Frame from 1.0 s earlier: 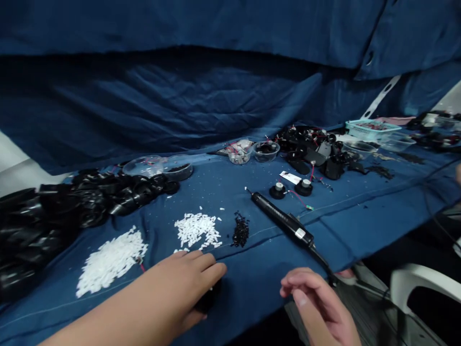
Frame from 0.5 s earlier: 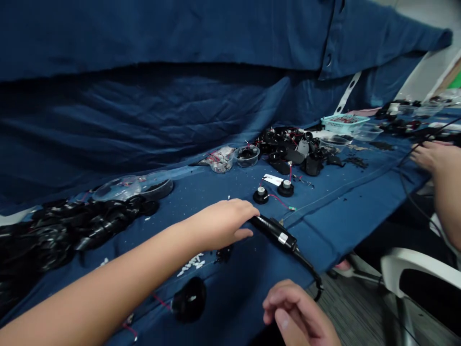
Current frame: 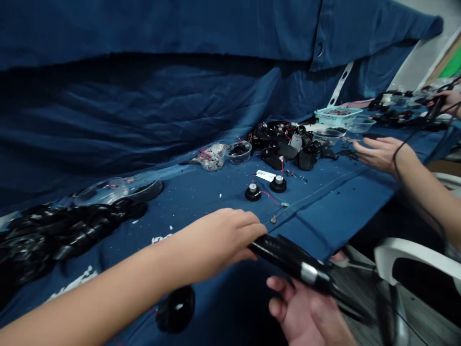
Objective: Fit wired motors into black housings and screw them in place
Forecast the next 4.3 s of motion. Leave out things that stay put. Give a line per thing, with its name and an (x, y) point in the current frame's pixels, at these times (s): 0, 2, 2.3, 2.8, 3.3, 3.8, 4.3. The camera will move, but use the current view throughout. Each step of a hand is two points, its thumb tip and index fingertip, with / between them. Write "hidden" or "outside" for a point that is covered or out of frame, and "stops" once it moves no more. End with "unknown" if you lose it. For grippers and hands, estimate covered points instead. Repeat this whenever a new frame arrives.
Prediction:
black electric screwdriver: (292, 261) (296, 269) (296, 269) (281, 260) (285, 261) (284, 260) (280, 262)
round black housing with wired motor: (176, 309) (199, 300) (198, 300) (195, 311) (195, 298) stops
left hand: (263, 256)/(269, 241) (192, 298)/(183, 294) (194, 296)/(185, 292) (181, 320)/(182, 295) (178, 291)/(175, 279) (204, 255)/(207, 255) (204, 253)/(206, 257)
right hand: (311, 286)/(296, 253) (291, 267)/(289, 251) (291, 265)/(290, 249) (292, 255)/(288, 246) (285, 261)/(288, 248) (288, 258)/(287, 247) (298, 261)/(289, 249)

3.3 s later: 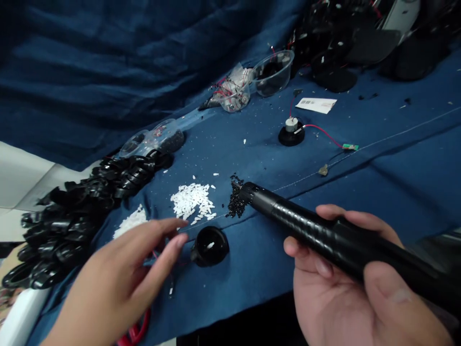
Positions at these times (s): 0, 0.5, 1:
black electric screwdriver: (346, 245) (342, 242) (330, 239)
left hand: (187, 241)/(188, 228) (218, 207)/(224, 206) (218, 205)/(222, 208)
right hand: (342, 242)/(356, 223) (352, 240)/(352, 220) (381, 253)/(353, 222)

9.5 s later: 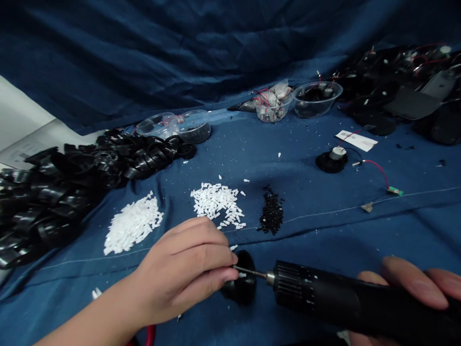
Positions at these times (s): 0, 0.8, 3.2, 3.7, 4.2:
round black housing with wired motor: (241, 279) (242, 279) (225, 291) (227, 292) (236, 269)
left hand: (233, 271)/(244, 267) (236, 280)/(242, 275) (243, 337)/(256, 271) (240, 329)/(255, 274) outside/(252, 267)

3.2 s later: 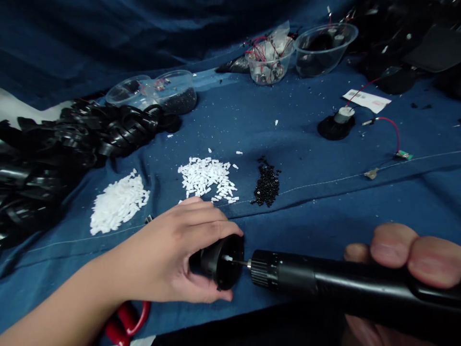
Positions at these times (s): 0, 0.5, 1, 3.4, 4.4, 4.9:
black electric screwdriver: hidden hidden (408, 235) (306, 206) stops
round black housing with wired motor: (220, 261) (222, 262) (231, 239) (291, 113) stops
left hand: (233, 304)/(246, 243) (231, 297)/(245, 246) (224, 324)/(243, 240) outside outside outside

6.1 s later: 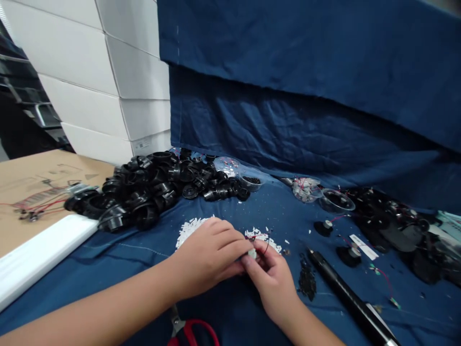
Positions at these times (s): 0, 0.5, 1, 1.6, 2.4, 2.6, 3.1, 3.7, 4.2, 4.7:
red-handled scissors: (184, 329) (207, 292) (228, 258) (282, 222) (276, 220) stops
silver motor with red and black wires: (251, 254) (302, 236) (311, 230) (312, 222) (265, 255) (264, 247) (262, 257) (258, 268) (257, 276) (249, 294)
right hand: (243, 254)/(242, 248) (311, 224)/(302, 215) (324, 223)/(316, 227) (322, 217)/(320, 220) (260, 260)/(266, 248) (263, 256)/(266, 241) (263, 259)/(262, 247) (256, 263)/(260, 262) (252, 273)/(257, 267) (244, 304)/(246, 280)

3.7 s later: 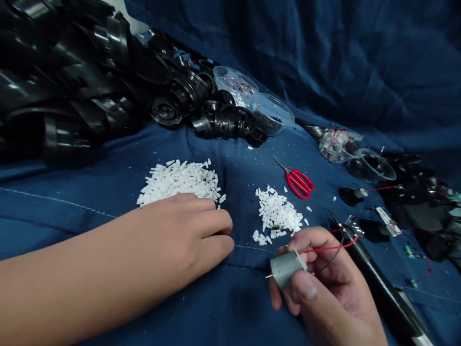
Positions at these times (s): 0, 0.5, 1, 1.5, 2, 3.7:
silver motor with red and black wires: (287, 268) (282, 280) (262, 305) (247, 294) (241, 299) (259, 308)
left hand: (217, 244)/(225, 254) (227, 284)/(225, 293) (233, 293)/(223, 311) (224, 290)/(214, 307) (223, 282)/(211, 301) unknown
right hand: (296, 274)/(288, 253) (282, 286)/(281, 261) (254, 325)/(264, 292) (244, 308)/(253, 294) (228, 323)/(231, 301) (252, 338)/(273, 326)

